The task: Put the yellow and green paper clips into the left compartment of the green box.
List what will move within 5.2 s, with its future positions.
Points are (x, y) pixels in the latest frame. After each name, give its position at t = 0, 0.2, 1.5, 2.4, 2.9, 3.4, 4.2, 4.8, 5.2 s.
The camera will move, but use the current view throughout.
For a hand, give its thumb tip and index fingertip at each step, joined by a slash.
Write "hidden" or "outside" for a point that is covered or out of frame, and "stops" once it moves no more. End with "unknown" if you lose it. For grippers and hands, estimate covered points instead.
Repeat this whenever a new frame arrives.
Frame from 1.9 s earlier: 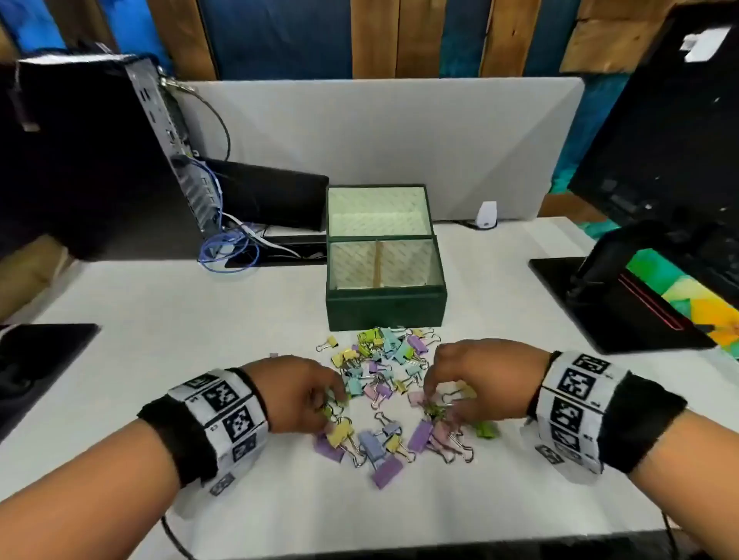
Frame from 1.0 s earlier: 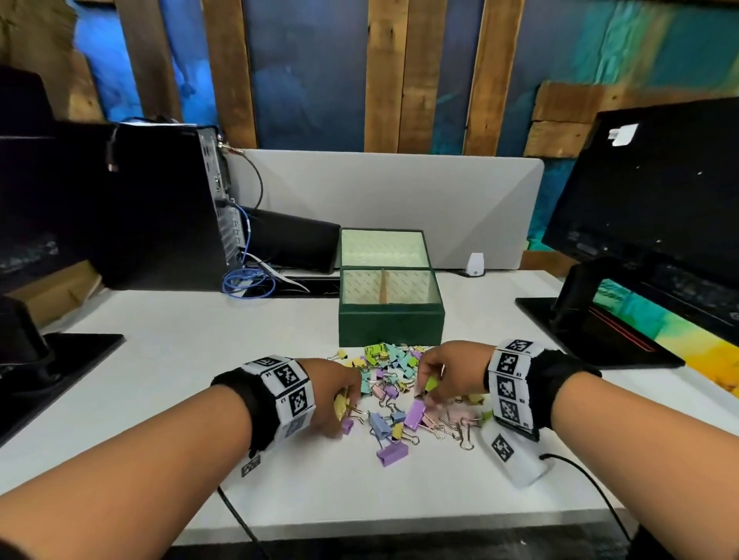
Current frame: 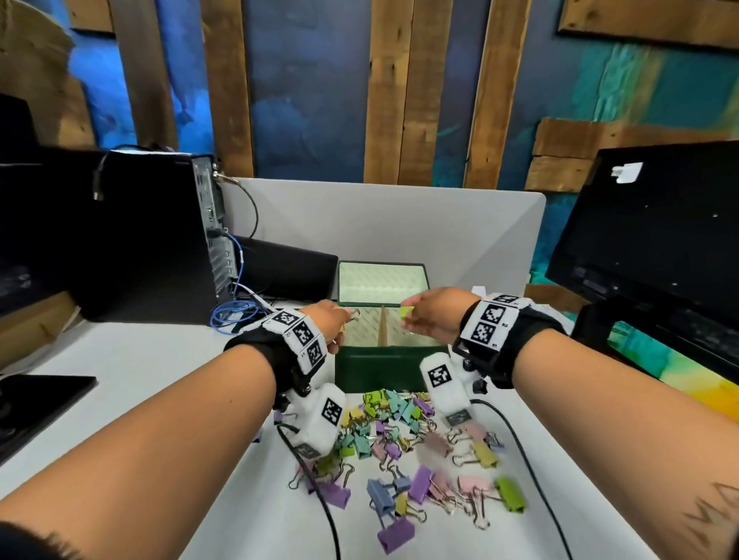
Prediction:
green binder clip: (405, 312) (360, 329) hidden hidden hidden hidden hidden hidden hidden
large purple binder clip: (334, 494) (334, 494) (345, 496) (339, 320) hidden hidden hidden hidden hidden
large purple binder clip: (420, 484) (420, 484) (415, 469) hidden hidden hidden hidden hidden hidden
large purple binder clip: (396, 535) (396, 535) (396, 535) (396, 535) (396, 535) (396, 535) (389, 503) (337, 355) (345, 311)
large pink binder clip: (473, 485) (473, 485) (473, 485) (473, 485) (473, 485) (473, 485) (479, 483) (473, 434) (387, 311)
large green binder clip: (510, 494) (510, 494) (510, 494) (510, 494) (510, 494) (510, 494) (502, 464) (496, 443) (396, 325)
left hand: (348, 311)/(345, 318) (353, 309)/(343, 304) (339, 495)/(343, 481) (345, 316)/(345, 325) (361, 348)/(357, 336) (394, 532)/(405, 499) (400, 531)/(405, 486) (352, 362)/(343, 355) (357, 310)/(351, 311)
right hand: (415, 319)/(409, 312) (396, 322)/(386, 300) (421, 479)/(400, 464) (394, 315)/(383, 301) (470, 408)/(453, 404) (498, 493)/(474, 468) (493, 501)/(448, 475) (472, 433)/(467, 426) (387, 313)/(397, 301)

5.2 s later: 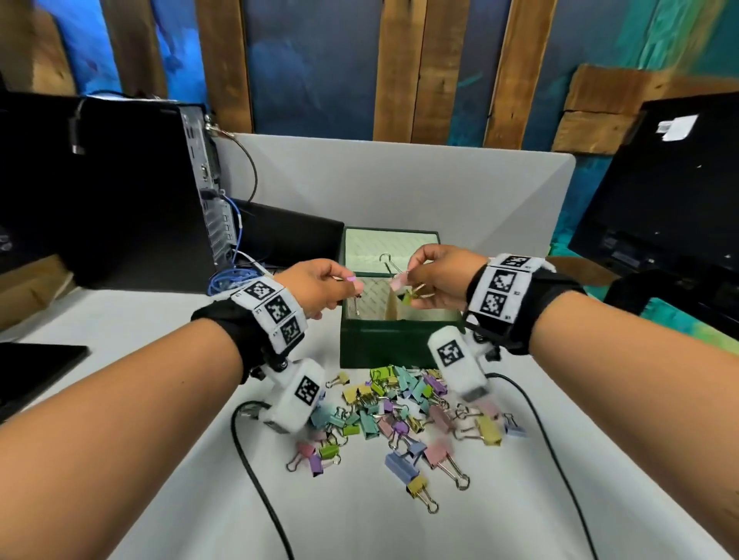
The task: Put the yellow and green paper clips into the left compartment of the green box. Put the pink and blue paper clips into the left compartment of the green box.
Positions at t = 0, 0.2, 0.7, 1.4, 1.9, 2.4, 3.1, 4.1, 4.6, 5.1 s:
large pink binder clip: (398, 282) (366, 301) hidden hidden hidden hidden hidden hidden hidden hidden
large blue binder clip: (401, 468) (401, 468) (401, 468) (398, 468) (393, 421) hidden hidden hidden (386, 292) hidden
large pink binder clip: (438, 451) (438, 451) (438, 451) (438, 451) (438, 451) (438, 451) (438, 450) (429, 297) hidden hidden
teal binder clip: (322, 417) (322, 417) (322, 417) (322, 417) (327, 417) (332, 417) (329, 358) (335, 297) (354, 285) hidden
left hand: (365, 280)/(358, 281) (369, 277)/(362, 263) (345, 332)/(342, 323) (315, 433)/(340, 400) (316, 436)/(336, 396) (330, 438)/(335, 406) (321, 368)/(344, 360) (335, 318)/(352, 296) (354, 305)/(359, 276) (384, 353)/(408, 344)
right hand: (397, 284)/(410, 271) (386, 280)/(385, 269) (407, 301)/(391, 288) (399, 496)/(368, 460) (384, 444)/(383, 417) (448, 427)/(447, 417) (451, 458)/(435, 439) (421, 281)/(427, 292) (361, 276)/(374, 278) (461, 343)/(448, 337)

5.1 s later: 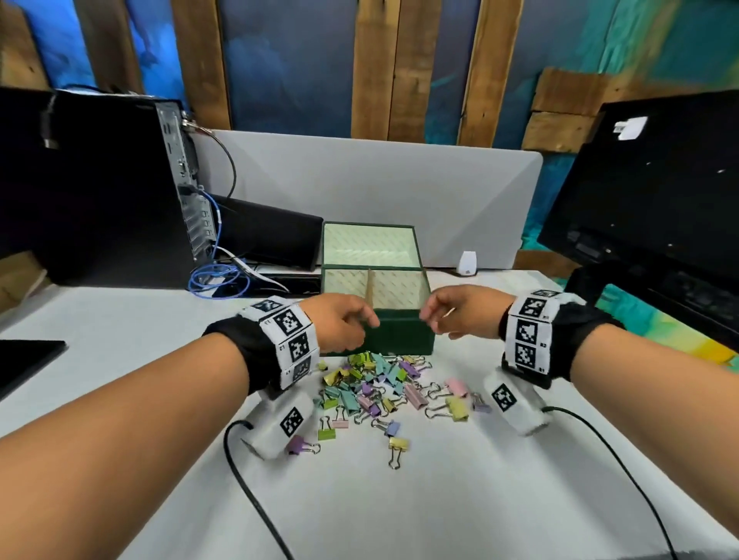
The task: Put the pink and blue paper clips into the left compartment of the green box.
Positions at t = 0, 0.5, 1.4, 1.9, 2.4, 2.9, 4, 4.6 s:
large yellow binder clip: (458, 408) (456, 407) (456, 414) (441, 305) hidden hidden hidden hidden
large pink binder clip: (413, 396) hidden hidden (325, 311) (337, 297) (358, 305) stops
yellow binder clip: hidden hidden hidden (331, 377) (331, 377) (331, 377) (332, 385) (324, 350)
left hand: (360, 339)/(382, 330) (430, 406)/(429, 383) (403, 396)/(412, 392) (326, 310)/(329, 296) (337, 288)/(335, 272) (323, 349)/(333, 340) (326, 404)/(340, 377) (321, 369)/(337, 344)
right hand: (432, 329)/(420, 323) (461, 429)/(440, 392) (461, 435)/(456, 408) (429, 323)/(438, 307) (344, 292)/(358, 274) (388, 286)/(371, 283) (410, 372)/(415, 358) (384, 390)/(407, 373)

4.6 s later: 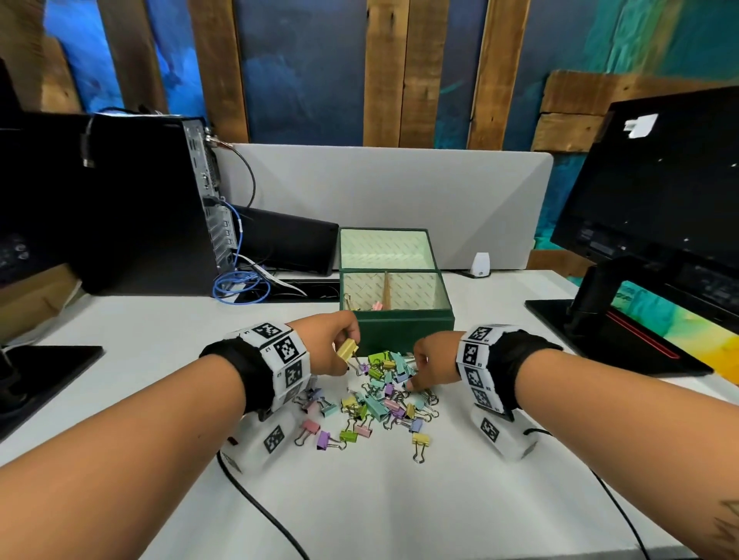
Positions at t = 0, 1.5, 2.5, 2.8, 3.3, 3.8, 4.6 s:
yellow binder clip: (346, 349) (340, 288) hidden hidden hidden hidden hidden
large teal binder clip: (375, 406) (375, 406) (375, 406) (370, 403) (362, 397) (330, 337) (322, 327)
green binder clip: hidden hidden (379, 359) (379, 359) (406, 374) (417, 348) (422, 380)
left hand: (344, 368)/(359, 343) (344, 303)/(346, 280) (387, 428)/(385, 396) (386, 421)/(385, 391) (368, 412)/(373, 394) (333, 351)/(343, 339) (327, 342)/(335, 330)
right hand: (404, 387)/(426, 370) (378, 287)/(370, 273) (419, 379)/(404, 363) (413, 367)/(376, 341) (415, 383)/(400, 364) (409, 370)/(404, 348) (424, 376)/(419, 375)

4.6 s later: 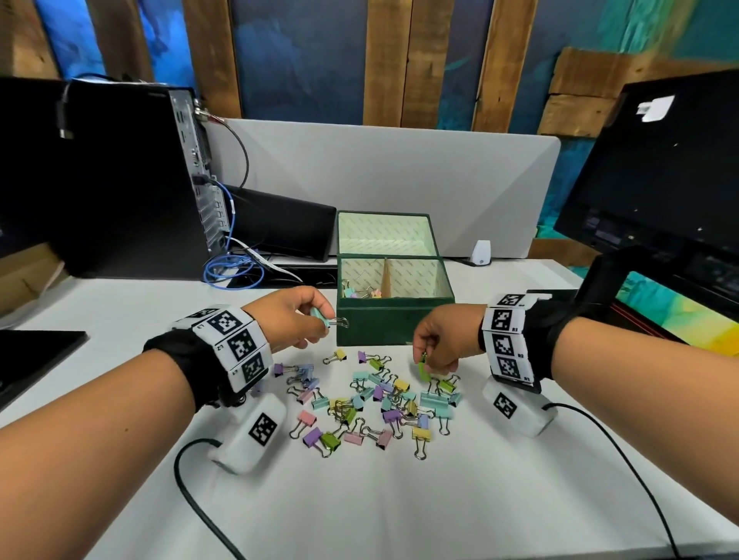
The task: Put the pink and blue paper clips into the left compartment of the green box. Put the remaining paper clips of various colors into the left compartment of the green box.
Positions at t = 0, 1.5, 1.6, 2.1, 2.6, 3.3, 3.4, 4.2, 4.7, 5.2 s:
large teal binder clip: (319, 315) (370, 287) (370, 287) hidden hidden hidden hidden hidden hidden hidden
large teal binder clip: (434, 402) (429, 357) (417, 309) (371, 296) stops
left hand: (324, 331)/(333, 318) (350, 295)/(331, 256) (348, 292)/(336, 261) (347, 295)/(336, 271) (275, 385)/(267, 349) (326, 416)/(324, 342) (337, 420)/(329, 351) (347, 440)/(354, 397) (344, 439)/(355, 402) (339, 436)/(349, 407)
right hand: (424, 367)/(420, 366) (432, 364)/(422, 355) (414, 317)/(409, 306) (384, 286)/(359, 270) (375, 364)/(363, 350) (401, 440)/(369, 373) (407, 461)/(370, 380) (392, 434)/(363, 404) (392, 435)/(365, 397) (422, 419)/(399, 403)

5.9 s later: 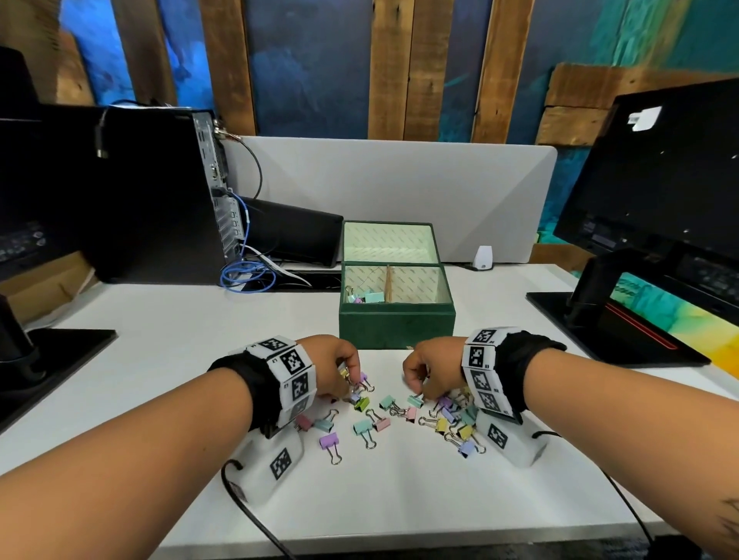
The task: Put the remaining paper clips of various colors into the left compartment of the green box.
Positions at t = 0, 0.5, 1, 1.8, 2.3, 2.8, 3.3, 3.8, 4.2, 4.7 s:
small yellow binder clip: (344, 372) (339, 357) (387, 298) hidden hidden hidden hidden hidden hidden hidden
left hand: (353, 392)/(356, 381) (348, 374)/(355, 364) (393, 302)/(395, 290) (336, 299)/(354, 297) (342, 358)/(346, 350) (337, 394)/(344, 356) (367, 457)/(371, 378) (366, 430)/(370, 396) (368, 421)/(372, 396) (392, 435)/(390, 397)
right hand: (426, 395)/(418, 393) (428, 383)/(421, 384) (422, 270)/(419, 264) (480, 354)/(463, 348) (453, 364)/(427, 356) (492, 399)/(464, 358) (457, 439)/(440, 374) (442, 421)/(418, 378) (440, 413)/(414, 390) (450, 404)/(431, 394)

